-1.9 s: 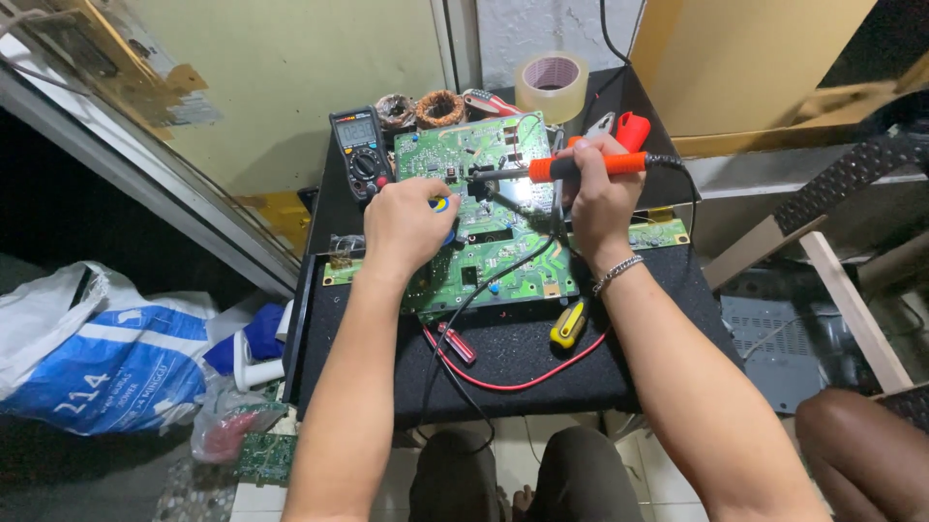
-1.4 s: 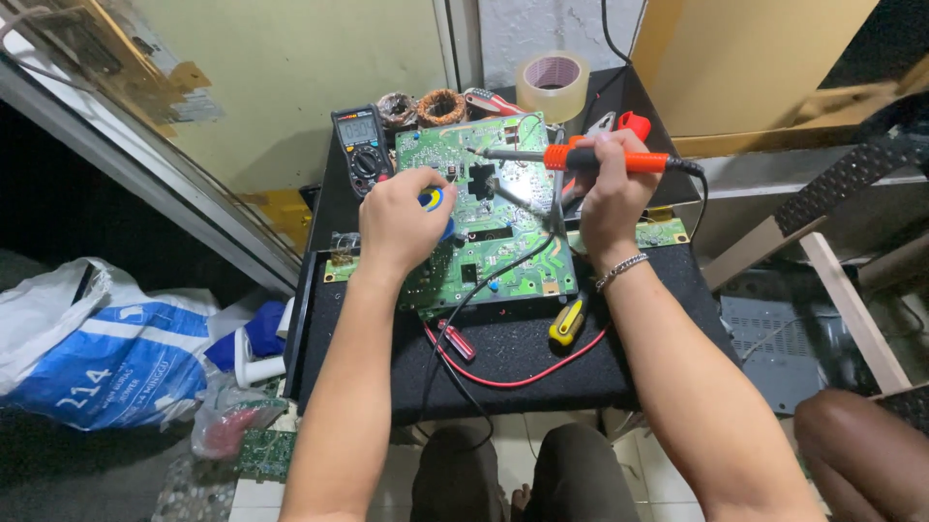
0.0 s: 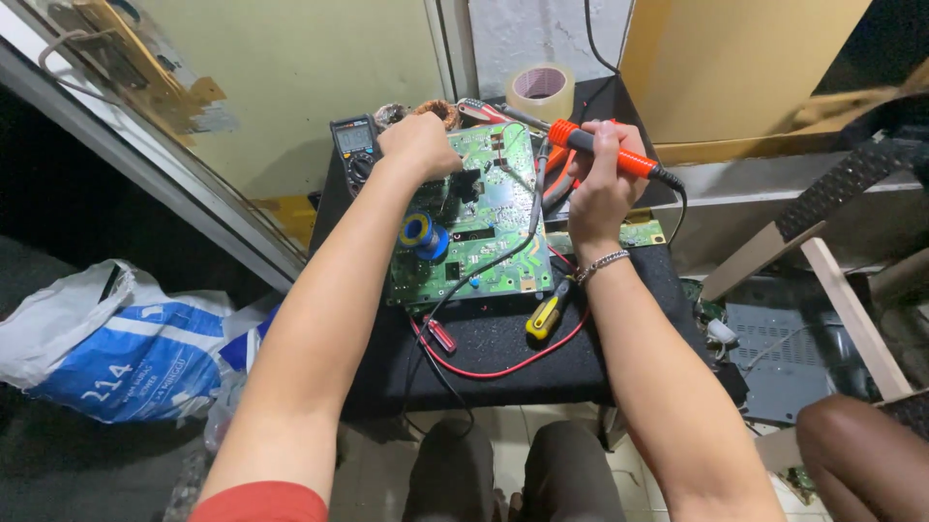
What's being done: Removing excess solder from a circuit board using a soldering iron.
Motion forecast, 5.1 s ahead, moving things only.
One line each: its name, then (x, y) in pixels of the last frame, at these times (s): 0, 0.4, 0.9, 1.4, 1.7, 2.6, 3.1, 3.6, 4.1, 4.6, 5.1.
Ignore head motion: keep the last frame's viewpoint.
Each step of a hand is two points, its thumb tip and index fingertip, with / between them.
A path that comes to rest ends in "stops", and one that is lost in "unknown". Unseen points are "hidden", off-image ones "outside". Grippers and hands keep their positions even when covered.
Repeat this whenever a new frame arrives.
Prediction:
orange soldering iron: (579, 141) (580, 140) (580, 140) (579, 139) (579, 140) (560, 163) (552, 167) stops
blue and yellow solder spool: (422, 236) (422, 236) (422, 236) (422, 236) (422, 236) (412, 188) (431, 205) stops
left hand: (459, 158)/(434, 148) (455, 160)/(436, 150) (447, 169)/(433, 155) (449, 170)/(441, 166) (445, 155)/(441, 161) (410, 162)/(404, 165) (426, 188)/(425, 187) (420, 196)/(423, 193) (426, 199)/(432, 193) stops
right hand: (609, 124)/(585, 128) (609, 124)/(585, 128) (609, 123)/(585, 127) (608, 123)/(583, 128) (609, 123)/(584, 128) (577, 133)/(560, 150) (566, 139)/(553, 155) (560, 140)/(548, 154) stops

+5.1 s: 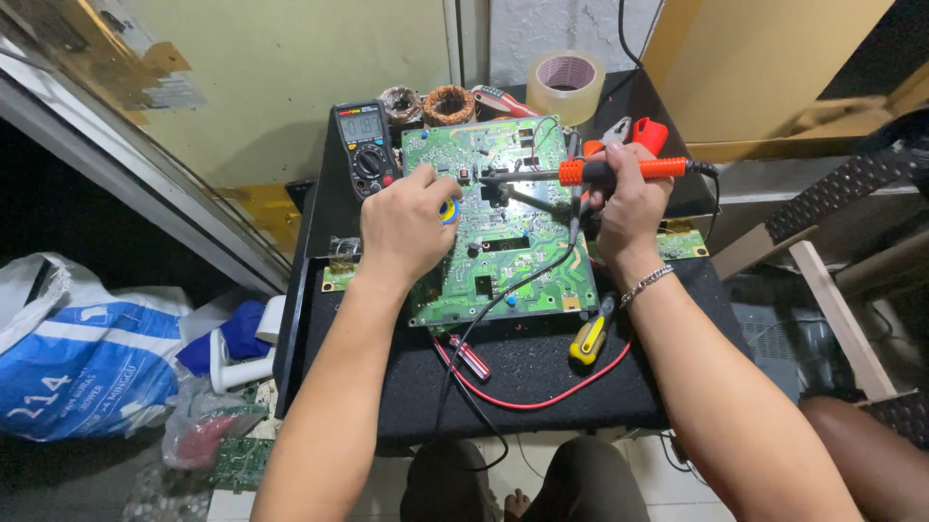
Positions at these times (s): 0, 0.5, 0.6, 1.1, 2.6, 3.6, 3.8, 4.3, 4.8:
orange soldering iron: (594, 173) (594, 172) (593, 172) (593, 172) (592, 172) (601, 171) (606, 168) (644, 156) (667, 146)
blue and yellow solder spool: (447, 213) (448, 211) (447, 212) (446, 213) (450, 213) (460, 225) (458, 233) (444, 242) (444, 242)
left hand: (449, 206)/(457, 199) (452, 207)/(458, 200) (451, 207)/(458, 200) (453, 206)/(458, 200) (455, 207)/(460, 200) (486, 230)/(478, 214) (501, 251)/(482, 215) (456, 151)/(447, 164) (475, 155)/(451, 140)
right hand: (609, 142)/(590, 159) (609, 141)/(590, 159) (610, 141)/(591, 159) (609, 142)/(591, 159) (608, 143)/(589, 159) (620, 141)/(597, 157) (629, 140)/(604, 154) (674, 128)/(642, 143) (706, 126)/(670, 137)

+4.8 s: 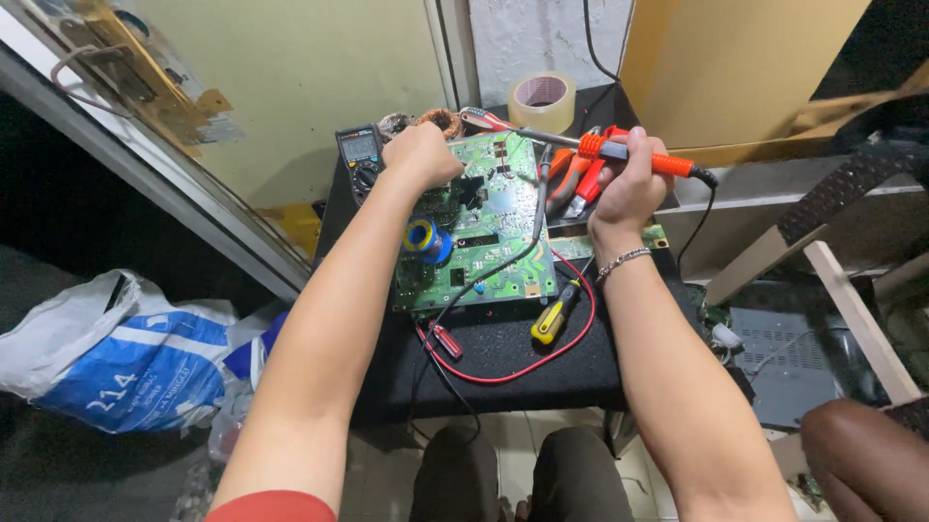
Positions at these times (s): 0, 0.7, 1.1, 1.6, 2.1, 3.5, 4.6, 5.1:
orange soldering iron: (611, 149) (612, 146) (612, 147) (609, 146) (564, 162) (550, 173) stops
blue and yellow solder spool: (427, 241) (427, 241) (427, 241) (427, 241) (419, 224) (436, 213) stops
left hand: (456, 167)/(438, 156) (459, 174)/(439, 157) (456, 176)/(438, 160) (379, 186)/(404, 187) (433, 217)/(426, 211) (435, 203)/(428, 204) stops
right hand: (641, 129)/(614, 141) (643, 127)/(617, 137) (641, 127)/(616, 136) (640, 129)/(614, 138) (582, 136)/(564, 153) (563, 145)/(550, 162) stops

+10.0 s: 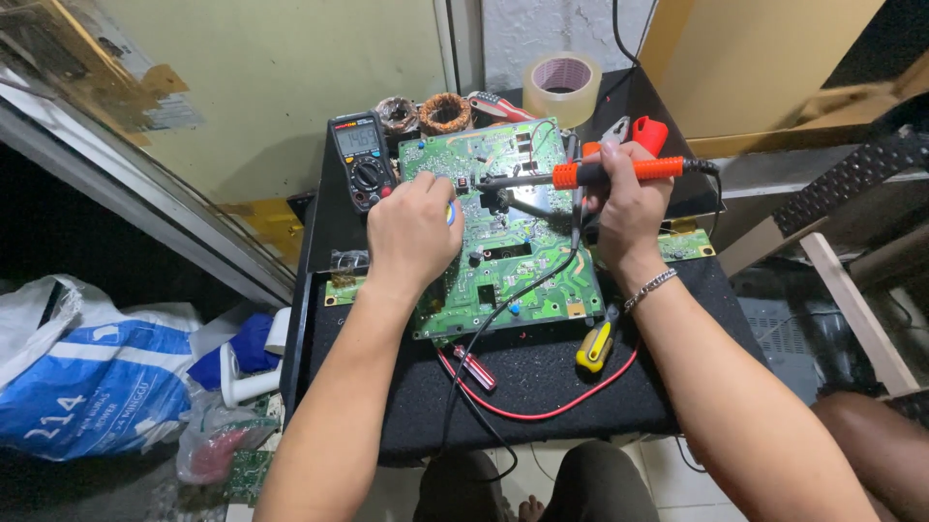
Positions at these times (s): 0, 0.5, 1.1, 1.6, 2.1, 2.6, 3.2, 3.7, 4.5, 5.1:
orange soldering iron: (586, 174) (586, 174) (592, 172) (623, 152) (579, 144) (602, 139) (611, 137) stops
blue and yellow solder spool: (450, 215) (452, 209) (448, 207) (411, 194) (398, 196) (342, 194) (339, 230) (346, 241) stops
left hand: (457, 205)/(447, 205) (455, 196)/(449, 197) (454, 196)/(447, 195) (420, 174)/(419, 178) (408, 173)/(407, 181) (357, 165)/(348, 183) (358, 196)/(322, 216) (467, 163)/(461, 177) (473, 165)/(445, 154) (474, 170)/(450, 169)
right hand: (604, 143)/(587, 162) (603, 143)/(584, 161) (611, 139)/(590, 159) (661, 124)/(621, 134) (561, 164)/(574, 125) (573, 158)/(584, 120) (583, 155)/(594, 120) stops

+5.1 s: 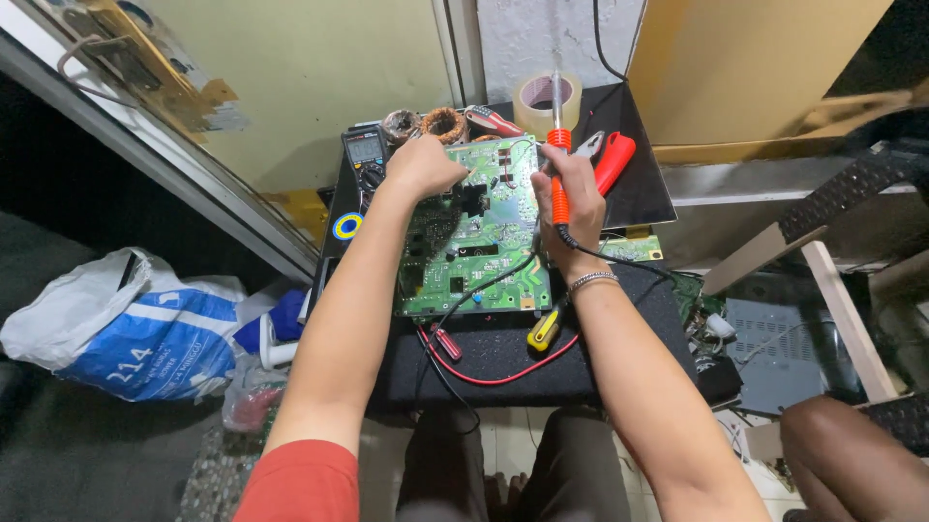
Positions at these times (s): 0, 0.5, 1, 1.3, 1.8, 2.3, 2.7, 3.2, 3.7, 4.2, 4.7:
orange soldering iron: (559, 158) (560, 158) (559, 159) (559, 156) (546, 157) (538, 155) stops
left hand: (459, 175)/(443, 172) (451, 175)/(453, 184) (464, 182)/(455, 188) (452, 173)/(455, 182) (416, 164)/(433, 177) (457, 176)/(450, 182) (460, 179)/(451, 186) (452, 160)/(446, 178) (454, 153)/(450, 189) (461, 168)/(449, 186) (457, 175)/(450, 183)
right hand: (535, 173)/(545, 145) (536, 172)/(544, 146) (535, 173)/(545, 145) (535, 172)/(547, 144) (519, 180)/(529, 148) (510, 183)/(523, 146) stops

